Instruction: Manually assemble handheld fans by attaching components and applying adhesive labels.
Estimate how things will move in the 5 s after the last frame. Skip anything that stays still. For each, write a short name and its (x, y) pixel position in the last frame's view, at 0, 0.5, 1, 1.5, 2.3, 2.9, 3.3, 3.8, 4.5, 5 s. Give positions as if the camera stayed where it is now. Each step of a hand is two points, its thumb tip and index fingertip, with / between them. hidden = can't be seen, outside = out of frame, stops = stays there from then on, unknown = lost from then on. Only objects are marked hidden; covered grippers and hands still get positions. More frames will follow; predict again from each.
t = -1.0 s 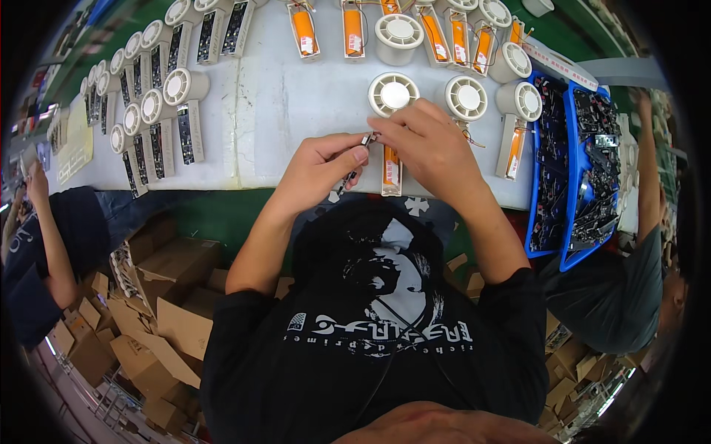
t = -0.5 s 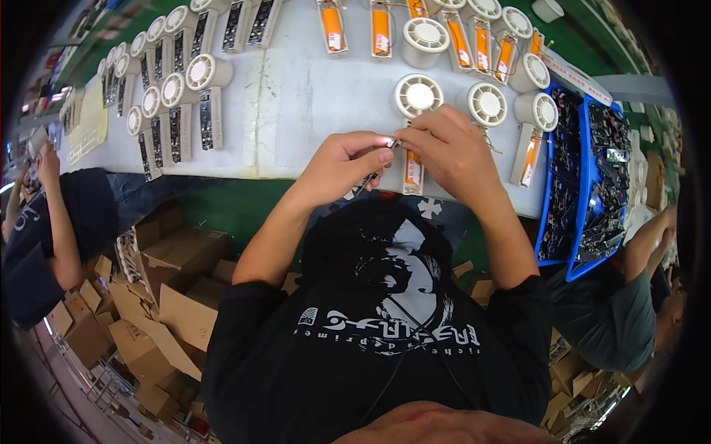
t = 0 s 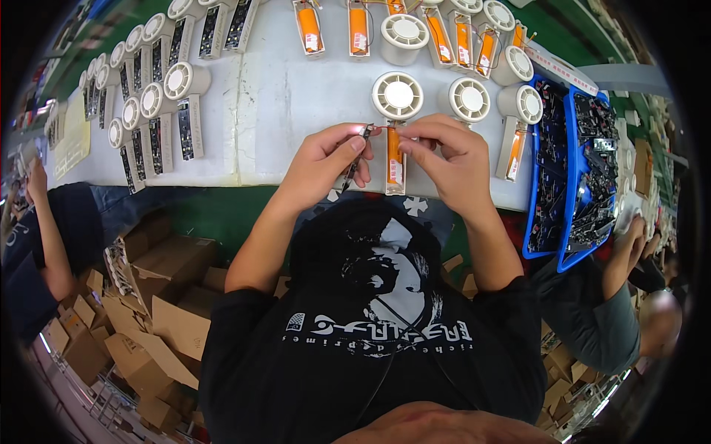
narrow black circuit board: (355, 159) (361, 156) (376, 151) (370, 146) (356, 157) (416, 167) (429, 161) (428, 144) (407, 169) (411, 169)
left hand: (359, 138)/(378, 132) (362, 138)/(378, 140) (375, 139)/(385, 139) (376, 135)/(386, 138) (367, 145)/(380, 146) (390, 181)/(405, 142) (398, 122)/(424, 101) (391, 131)/(411, 106) (368, 148)/(391, 130) (356, 144)/(384, 127)
right hand: (406, 149)/(399, 130) (391, 134)/(391, 121) (396, 131)/(398, 125) (394, 128)/(397, 123) (386, 143)/(385, 129) (414, 173)/(417, 144) (431, 166)/(439, 155) (411, 153)/(431, 135) (394, 178)/(415, 156) (403, 183)/(418, 156)

